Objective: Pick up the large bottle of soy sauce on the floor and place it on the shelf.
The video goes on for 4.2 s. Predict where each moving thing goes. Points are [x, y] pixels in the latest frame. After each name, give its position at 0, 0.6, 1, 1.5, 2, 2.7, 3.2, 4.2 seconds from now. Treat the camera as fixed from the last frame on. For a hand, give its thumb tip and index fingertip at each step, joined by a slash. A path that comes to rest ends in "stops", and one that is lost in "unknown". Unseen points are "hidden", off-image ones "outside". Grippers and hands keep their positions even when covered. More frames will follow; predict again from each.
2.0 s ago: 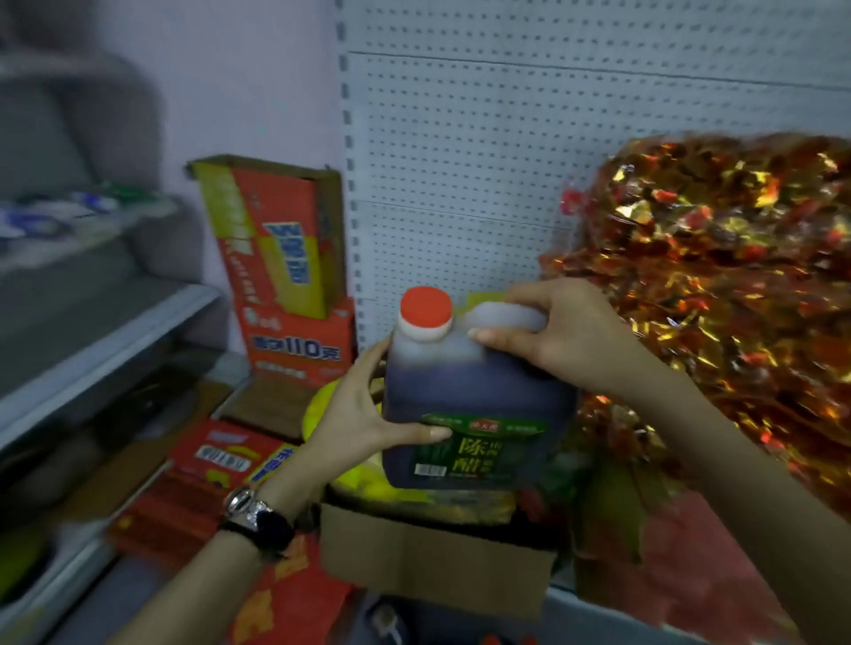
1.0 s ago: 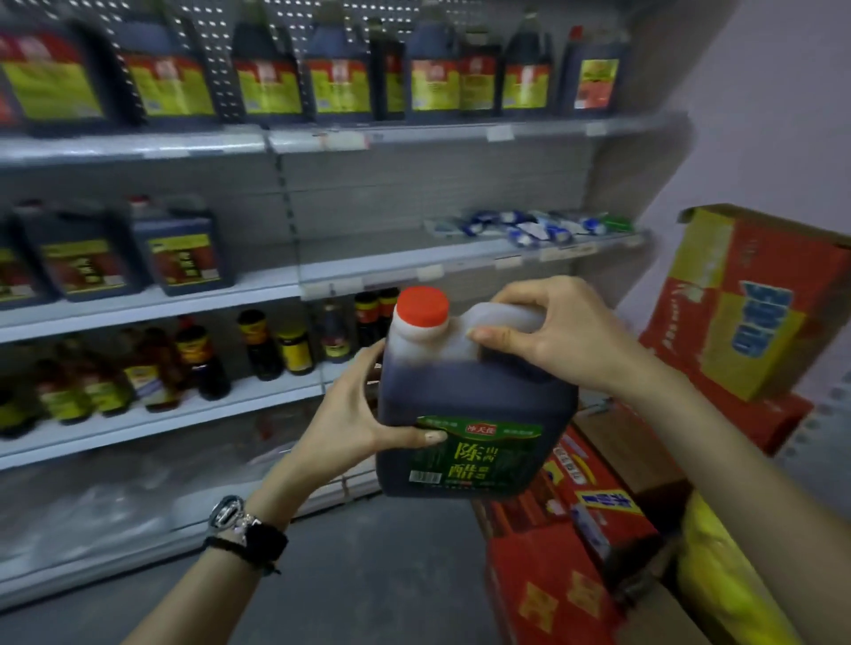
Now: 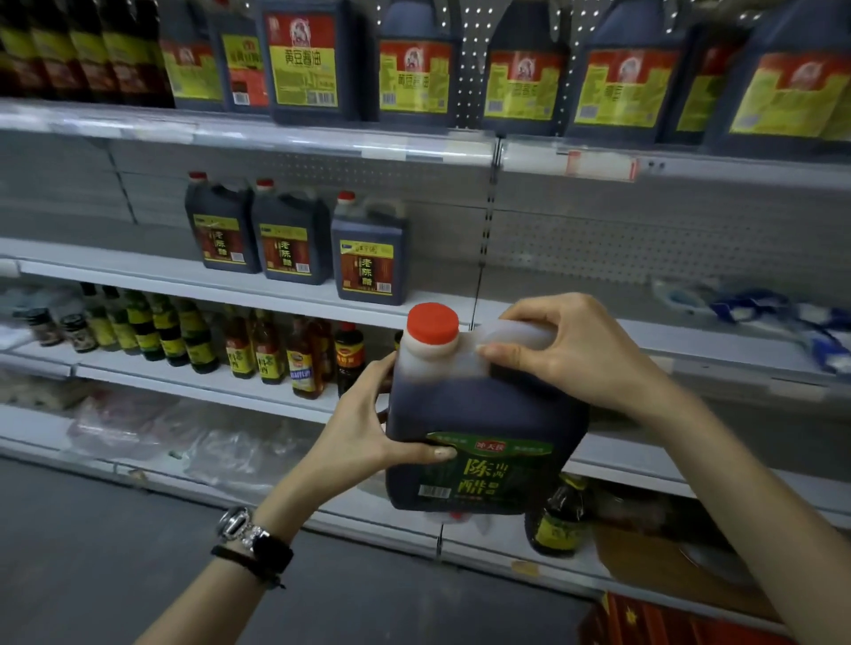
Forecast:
dark jug with red cap and green label: [485, 426] [407, 304] [388, 257] [440, 234] [468, 236] [466, 236] [457, 235] [450, 245]
left hand: [449, 454]/[423, 364] [402, 353]/[394, 302] [393, 307]/[392, 265] [438, 271]/[432, 245] [456, 265]/[447, 251] [457, 267]/[443, 255] [442, 275]/[427, 262] [464, 333]/[456, 333]
right hand: [478, 347]/[490, 343] [415, 271]/[429, 281] [405, 239]/[418, 247] [454, 214]/[461, 218] [468, 214]/[474, 211] [467, 211]/[480, 211] [468, 238]/[477, 211] [517, 359]/[515, 366]

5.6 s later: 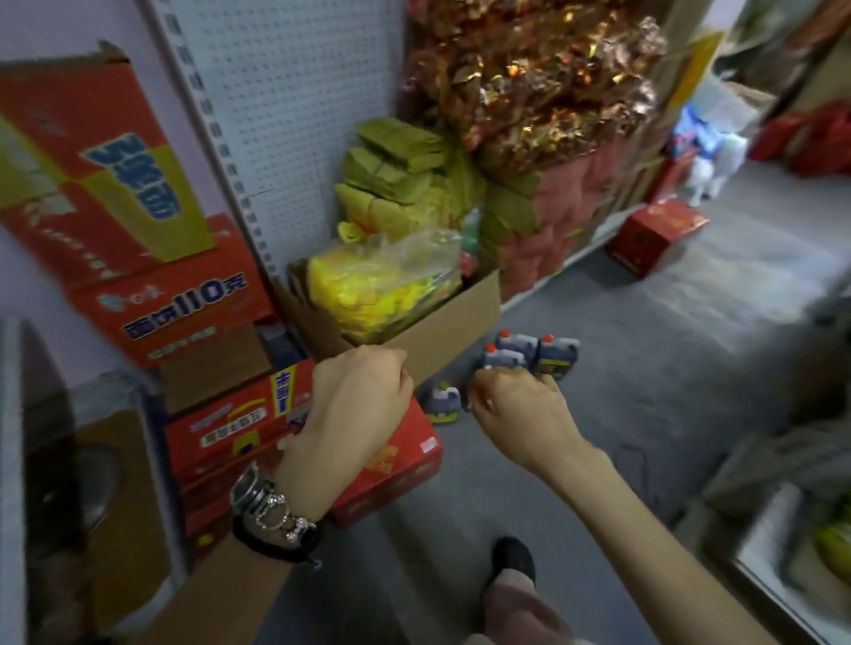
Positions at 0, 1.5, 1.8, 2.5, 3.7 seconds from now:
right hand: [474, 379]/[479, 391] [655, 224]/[653, 231] [641, 230]/[638, 237] [593, 316]/[593, 321] [555, 348]/[564, 344]

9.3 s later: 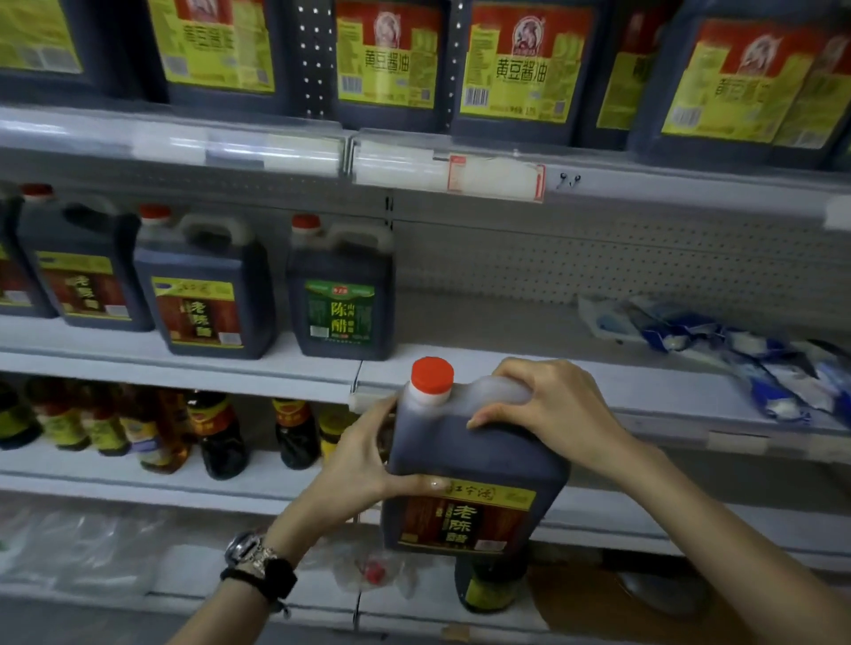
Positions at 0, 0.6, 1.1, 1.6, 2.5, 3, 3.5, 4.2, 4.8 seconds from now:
dark jug with red cap and red-yellow label: [472, 468] [481, 312] [472, 310] [467, 311] [474, 320] [474, 320] [474, 320] hidden hidden
left hand: [448, 481]/[421, 396] [457, 316]/[445, 281] [451, 318]/[442, 293] [434, 321]/[418, 329] [499, 343]/[501, 348] [649, 387]/[646, 393] [791, 470]/[773, 472] outside unknown
right hand: [463, 419]/[492, 400] [476, 264]/[505, 266] [469, 262]/[484, 254] [478, 308]/[493, 273] [562, 384]/[556, 384] [685, 441]/[677, 445] outside outside unknown

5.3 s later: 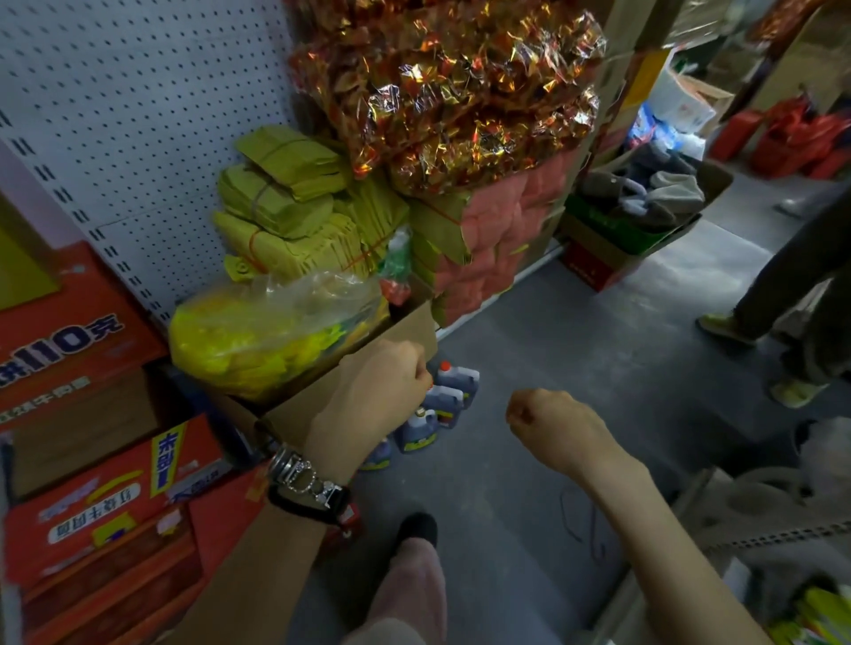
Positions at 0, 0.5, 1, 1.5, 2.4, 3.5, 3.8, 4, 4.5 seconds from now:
dark jug with red cap and red-yellow label: [457, 380] [457, 380] [457, 380] [457, 380] [457, 380] [466, 378] [472, 379] [470, 376] [497, 350]
left hand: [417, 358]/[411, 369] [452, 254]/[448, 263] [461, 258]/[455, 264] [459, 315]/[455, 320] [448, 373]/[443, 355] [456, 386]/[454, 358] [458, 384]/[460, 360] [458, 383]/[457, 361] [489, 362]/[481, 337]
right hand: [515, 403]/[513, 407] [511, 283]/[507, 291] [511, 268]/[507, 275] [496, 320]/[494, 323] [465, 375]/[467, 363] [469, 373]/[475, 374] [477, 373]/[483, 374] [475, 371]/[479, 372] [504, 342]/[507, 340]

